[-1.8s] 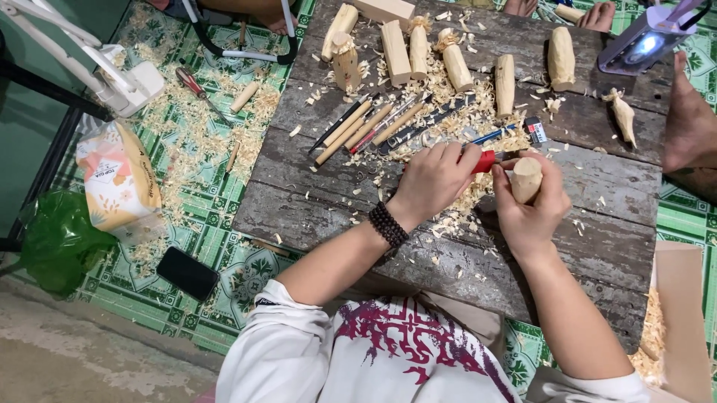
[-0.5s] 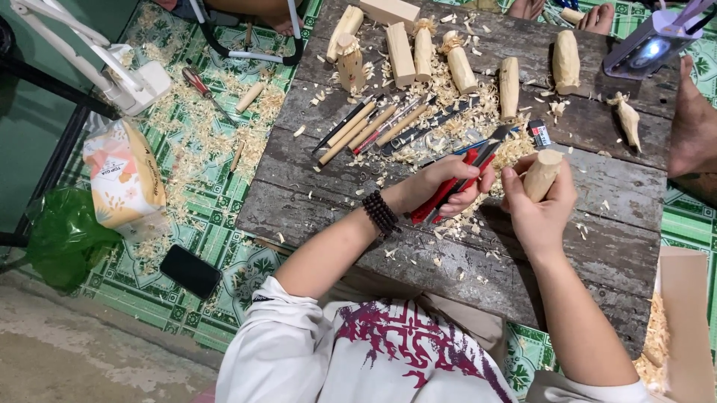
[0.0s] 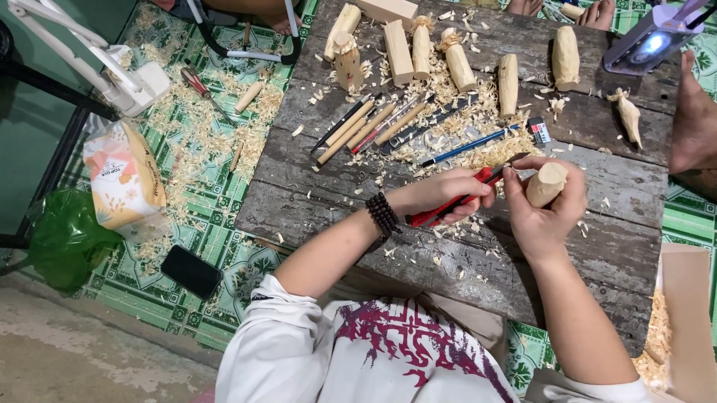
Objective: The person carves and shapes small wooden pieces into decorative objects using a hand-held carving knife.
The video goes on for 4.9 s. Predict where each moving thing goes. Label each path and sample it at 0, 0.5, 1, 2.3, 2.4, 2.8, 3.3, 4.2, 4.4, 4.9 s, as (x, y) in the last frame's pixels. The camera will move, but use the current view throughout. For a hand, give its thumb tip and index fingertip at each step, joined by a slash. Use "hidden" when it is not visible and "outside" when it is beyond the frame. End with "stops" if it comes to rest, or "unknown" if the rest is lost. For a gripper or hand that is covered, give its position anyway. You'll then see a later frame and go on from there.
red utility knife: (466, 193) (466, 193) (464, 193) (468, 174) (468, 173) (466, 172) (463, 172) (467, 173) (467, 173) (460, 166)
whittled wooden cylinder: (546, 185) (546, 185) (545, 190) (512, 170) (512, 170) (513, 168) (515, 169) (505, 174) (504, 172) (501, 177)
left hand: (485, 189)/(480, 208) (485, 191)/(479, 208) (485, 193)/(476, 210) (466, 184)/(463, 160) (465, 183)/(463, 160) (462, 183)/(462, 158) (461, 180)/(460, 160) (465, 178)/(452, 167) (462, 177)/(450, 167) (451, 172)/(448, 161)
right hand: (510, 171)/(541, 163) (514, 170)/(544, 163) (514, 168)/(548, 169) (471, 187)/(499, 154) (467, 185)/(501, 151) (466, 184)/(504, 151) (469, 183)/(508, 150) (459, 182)/(498, 164) (459, 184)/(502, 160) (466, 178)/(494, 163)

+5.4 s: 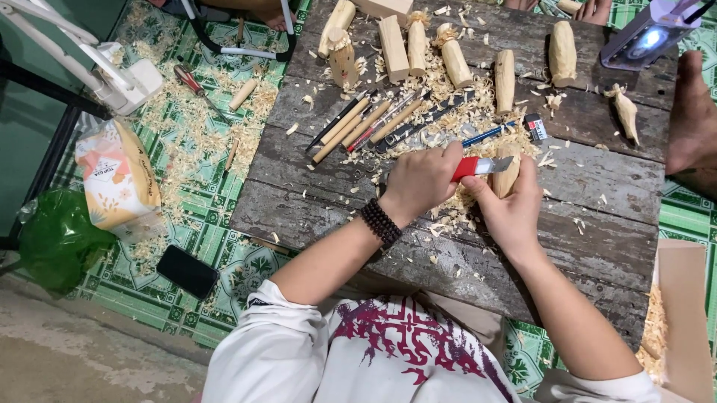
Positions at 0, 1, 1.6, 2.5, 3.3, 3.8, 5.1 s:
red utility knife: (465, 168) (463, 160) (467, 168) (471, 170) (481, 160) (466, 167) (466, 172)
left hand: (449, 170)/(449, 164) (472, 165)/(450, 161) (451, 176)/(453, 162) (454, 174)/(452, 167) (464, 161)/(463, 160) (458, 176)/(456, 158) (450, 173)/(451, 164)
right hand: (461, 177)/(497, 159) (458, 168)/(490, 158) (464, 177)/(494, 164) (476, 174)/(497, 177) (496, 161)/(501, 170) (475, 187)/(495, 161) (463, 185)/(499, 158)

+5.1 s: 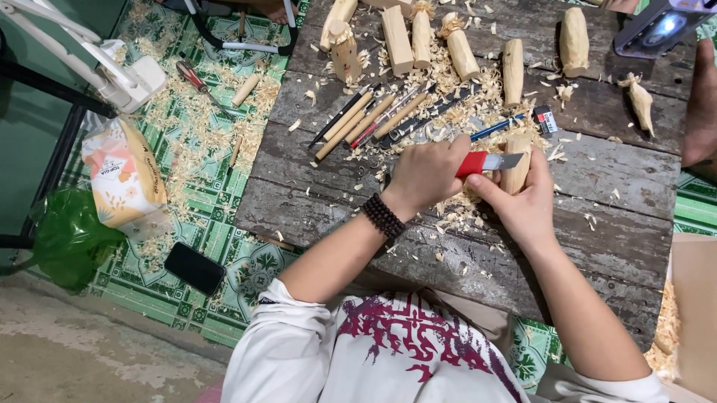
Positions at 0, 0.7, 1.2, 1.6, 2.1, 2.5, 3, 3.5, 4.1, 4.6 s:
red utility knife: (470, 165) (483, 152) (475, 160) (479, 156) (488, 150) (463, 146) (468, 161) stops
left hand: (455, 165)/(455, 156) (466, 157)/(465, 152) (460, 165)/(456, 154) (459, 156)/(457, 154) (469, 150)/(468, 153) (460, 153)/(452, 145) (460, 163)/(455, 152) stops
right hand: (467, 178)/(505, 149) (482, 158)/(498, 162) (482, 163)/(509, 158) (484, 158)/(508, 161) (500, 153)/(508, 167) (504, 157)/(498, 151) (487, 174)/(502, 148) (481, 177)/(505, 150) (477, 179)/(503, 152) (474, 182)/(499, 156)

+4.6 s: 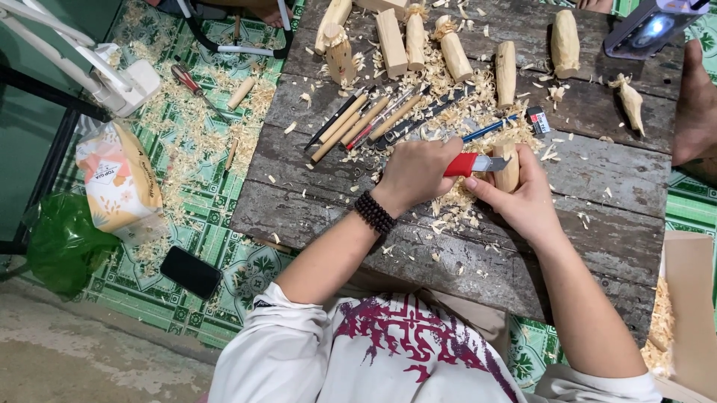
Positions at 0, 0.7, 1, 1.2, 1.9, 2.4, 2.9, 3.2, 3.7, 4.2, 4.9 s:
red utility knife: (460, 165) (459, 164) (459, 163) (460, 164) (459, 165) (463, 167) (468, 161) (473, 156) (470, 155) (469, 163) (466, 161)
right hand: (467, 181)/(491, 156) (468, 178)/(497, 154) (466, 180)/(495, 153) (465, 180)/(495, 154) (460, 183)/(492, 154) (455, 175)/(498, 151) (461, 169)/(502, 149) (466, 165)/(500, 151) (461, 167)/(492, 156) (462, 172)/(498, 150) (468, 169)/(500, 147)

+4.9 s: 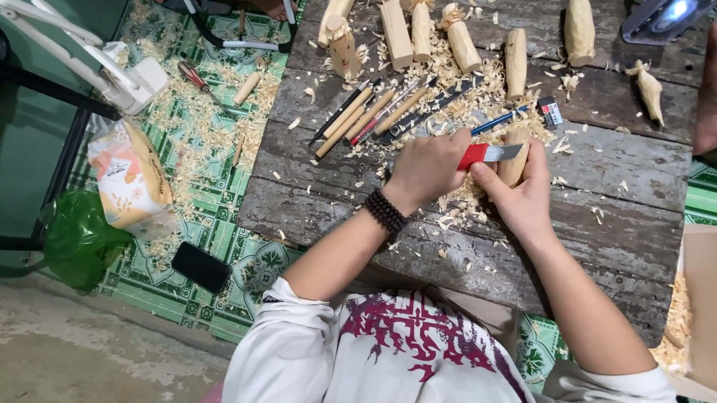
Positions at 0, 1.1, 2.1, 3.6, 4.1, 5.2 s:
whittled wooden cylinder: (513, 158) (521, 159) (514, 159) (503, 173) (511, 163) (514, 161)
right hand: (475, 164)/(507, 141) (497, 166)/(515, 139) (479, 156)/(509, 146) (479, 181)/(490, 144) (469, 166)/(505, 153) (480, 165)/(500, 150)

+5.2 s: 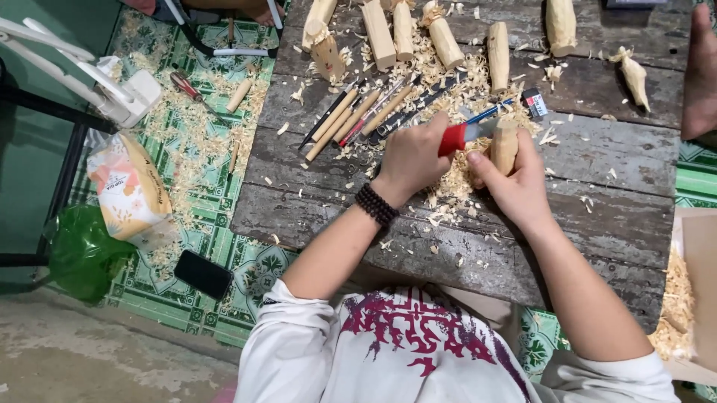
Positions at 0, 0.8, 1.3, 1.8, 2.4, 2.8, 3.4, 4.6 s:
red utility knife: (453, 139) (447, 149) (447, 149) (484, 126) (555, 189) (566, 189) (585, 194) (481, 176)
whittled wooden cylinder: (504, 148) (631, 122) (538, 141) (520, 156) (565, 245) (578, 241) (600, 245) (511, 228)
purple portable lamp: (635, 3) (635, 3) (635, 3) (635, 3) (635, 3) (627, 69) hidden outside
left hand: (447, 146)/(440, 134) (438, 150)/(443, 141) (464, 152)/(455, 146) (521, 132)/(510, 135) (574, 208)/(551, 212) (588, 208)/(564, 215) (609, 211)/(572, 210) (506, 188)/(499, 198)
right hand: (471, 154)/(490, 138) (605, 105)/(630, 103) (513, 144)/(537, 121) (505, 173)/(535, 142) (636, 130)/(634, 121) (562, 107)/(557, 77) (605, 37)/(599, 25) outside

